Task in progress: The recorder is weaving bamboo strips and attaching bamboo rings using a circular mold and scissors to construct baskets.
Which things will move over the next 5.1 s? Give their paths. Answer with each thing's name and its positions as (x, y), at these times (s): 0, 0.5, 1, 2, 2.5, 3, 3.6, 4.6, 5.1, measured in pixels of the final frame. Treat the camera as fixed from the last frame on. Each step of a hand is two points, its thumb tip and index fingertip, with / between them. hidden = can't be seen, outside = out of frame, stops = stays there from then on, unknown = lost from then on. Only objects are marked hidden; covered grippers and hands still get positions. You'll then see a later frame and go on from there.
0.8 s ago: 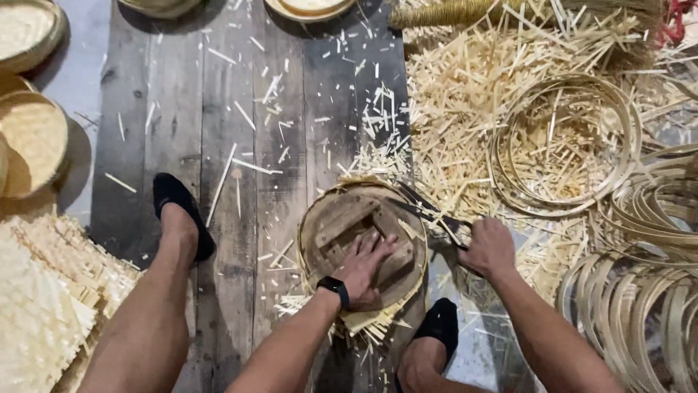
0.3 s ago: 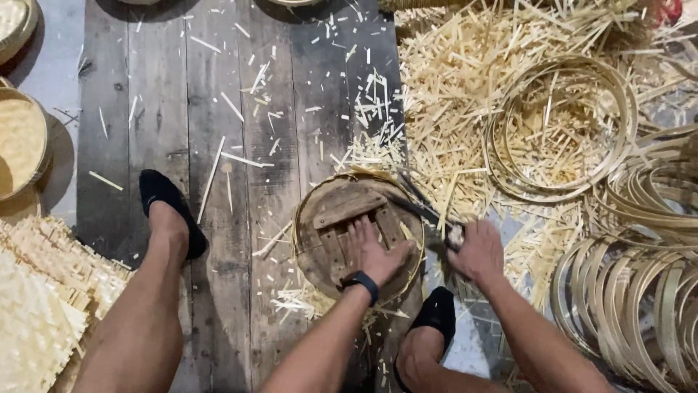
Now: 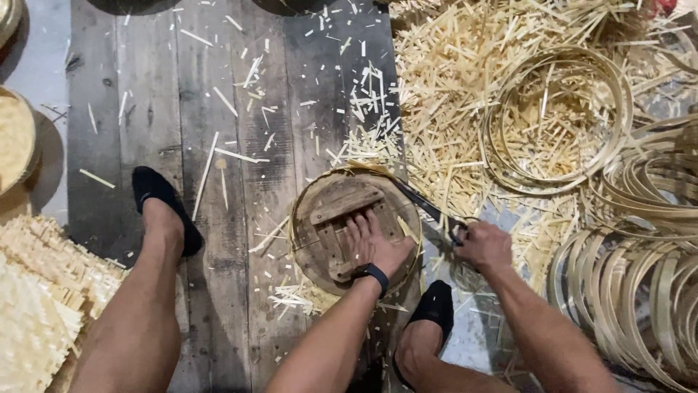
round wooden mold with bamboo basket: (356, 233) (357, 236) (358, 233) (348, 245) (351, 248) (347, 246) (346, 247) (348, 247) (345, 252)
large black scissors: (438, 216) (446, 211) (447, 204) (436, 210) (436, 219) (432, 217) stops
left hand: (411, 241)/(366, 211) (404, 259)/(368, 219) (383, 273)/(378, 231) (360, 290)/(365, 245) (388, 266)/(360, 213) (363, 292)/(377, 233) (396, 256)/(351, 224) (364, 283)/(369, 241) (344, 291)/(366, 252)
right hand: (451, 242)/(471, 244) (460, 224)/(472, 221) (461, 222)/(478, 219) (446, 229)/(464, 222) (446, 230)/(458, 225) (445, 232)/(462, 221) (449, 235)/(462, 225) (446, 228)/(459, 222) (448, 228)/(457, 221)

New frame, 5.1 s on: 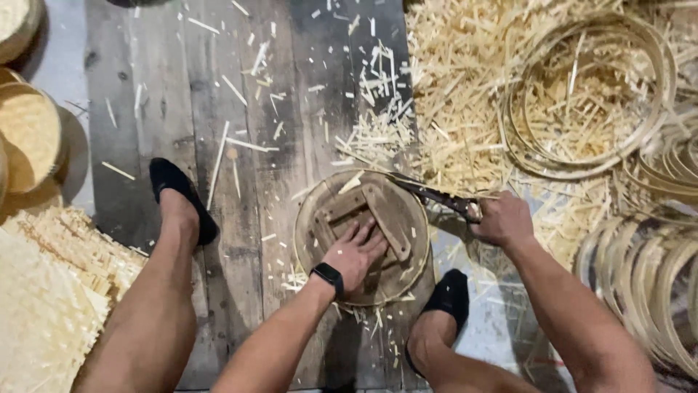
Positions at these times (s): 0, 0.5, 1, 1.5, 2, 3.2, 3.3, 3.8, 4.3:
round wooden mold with bamboo basket: (362, 237) (366, 241) (368, 239) (378, 228) (377, 230) (382, 221) (386, 229) (382, 223) (408, 198)
large black scissors: (449, 201) (444, 191) (425, 188) (495, 180) (499, 193) stops
left hand: (361, 275)/(384, 237) (362, 270)/(390, 247) (360, 278)/(390, 252) (405, 175)/(405, 171) (426, 185)/(415, 180) (323, 252)/(323, 254) (330, 257)/(330, 260) (355, 272)/(345, 275) (369, 255)/(357, 221)
right hand: (470, 212)/(480, 205) (479, 210)/(482, 201) (449, 209)/(467, 199) (499, 212)/(529, 200) (440, 230)/(444, 234) (447, 248)/(451, 234) (444, 256)/(448, 247) (437, 258)/(443, 256) (433, 200)/(427, 205)

